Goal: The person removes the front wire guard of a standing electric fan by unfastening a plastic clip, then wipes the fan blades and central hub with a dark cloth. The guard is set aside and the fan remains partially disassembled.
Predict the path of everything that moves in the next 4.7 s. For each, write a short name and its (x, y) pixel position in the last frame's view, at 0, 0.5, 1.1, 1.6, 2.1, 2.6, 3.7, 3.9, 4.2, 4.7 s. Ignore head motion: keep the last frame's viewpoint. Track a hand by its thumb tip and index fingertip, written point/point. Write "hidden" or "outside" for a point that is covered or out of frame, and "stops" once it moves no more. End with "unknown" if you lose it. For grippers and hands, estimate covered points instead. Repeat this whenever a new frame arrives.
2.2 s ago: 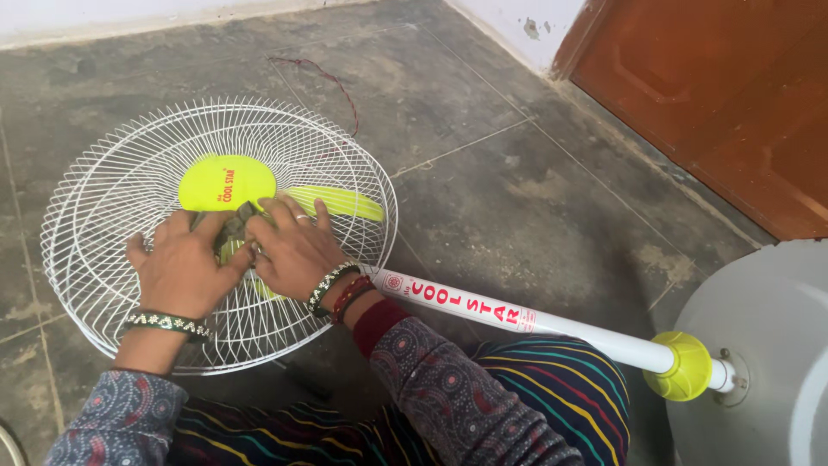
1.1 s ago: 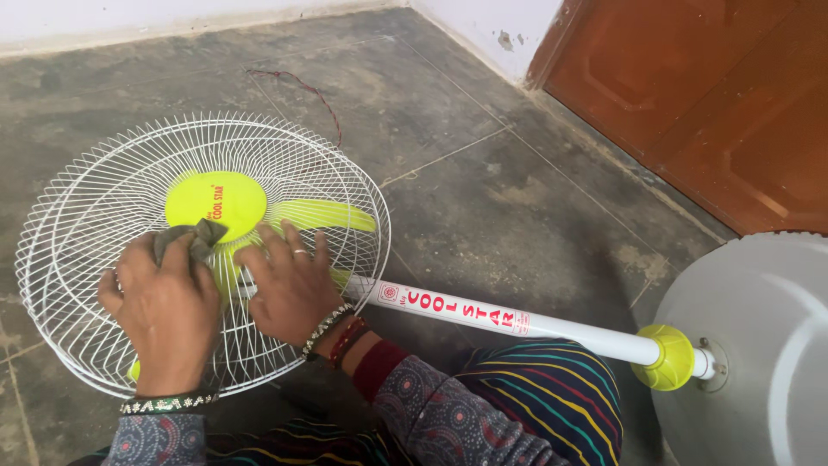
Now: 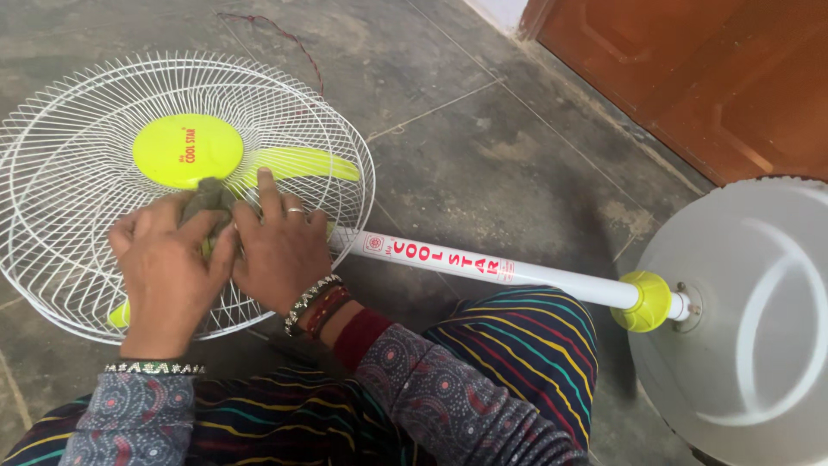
dark grey cloth: (207, 203) (135, 202) (172, 204) (112, 209) (130, 206) (136, 208) (127, 206) (140, 208) (143, 213) (136, 211)
left hand: (226, 229)/(214, 218) (144, 245)/(144, 225) (212, 233)/(182, 213) (134, 238)/(117, 217) (186, 228)/(132, 206) (162, 230)/(135, 212) (161, 226)/(135, 212) (169, 224)/(133, 217) (170, 223)/(132, 214) (169, 220)/(139, 218)
right hand: (236, 248)/(239, 205) (261, 224)/(251, 203) (230, 238)/(227, 220) (239, 243)/(240, 200) (249, 221)/(262, 183) (285, 194)/(276, 183) (255, 206)/(268, 213) (250, 212)/(262, 221) (236, 229)/(258, 217) (234, 226)/(264, 208)

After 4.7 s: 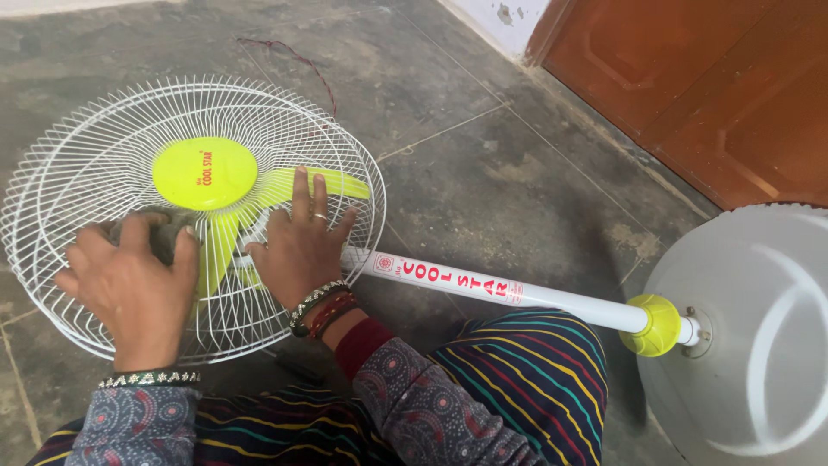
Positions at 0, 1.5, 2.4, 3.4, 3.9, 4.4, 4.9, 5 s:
dark grey cloth: (155, 230) (186, 223) (212, 200) (218, 203) (221, 209) (197, 206) (184, 202) (181, 202)
left hand: (187, 240)/(158, 238) (211, 235)/(190, 226) (226, 199)/(221, 182) (223, 218)/(212, 183) (218, 240)/(233, 214) (184, 229)/(186, 199) (170, 220)/(175, 195) (173, 220)/(177, 193)
right hand: (250, 246)/(279, 229) (262, 236)/(287, 213) (264, 251)/(286, 219) (243, 198)/(237, 162) (253, 197)/(253, 160) (252, 205)/(238, 160) (214, 210)/(214, 165) (216, 209)/(215, 162)

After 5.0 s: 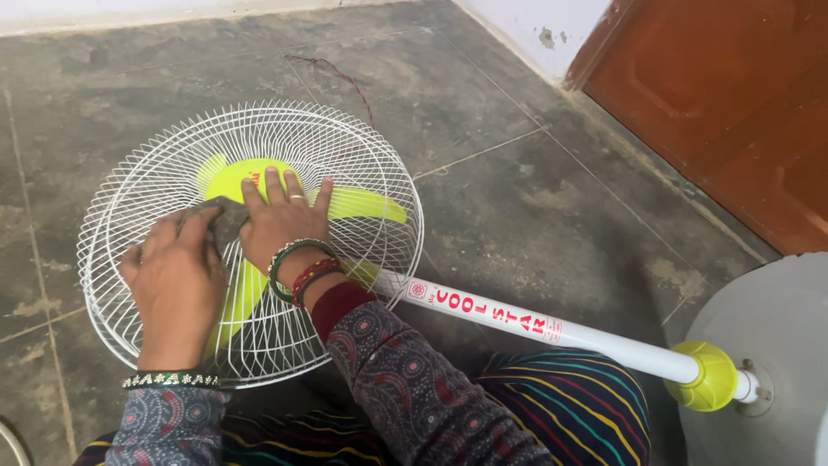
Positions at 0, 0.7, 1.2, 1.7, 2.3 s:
dark grey cloth: (217, 220) (226, 223) (225, 241) (225, 236) (171, 231)
left hand: (209, 238)/(214, 211) (233, 242)/(233, 213) (228, 243)/(228, 213) (209, 238)/(214, 210) (162, 238)/(146, 217)
right hand: (250, 226)/(251, 179) (243, 222)/(240, 185) (234, 212)/(227, 177) (232, 215)/(228, 172) (224, 219)/(233, 176)

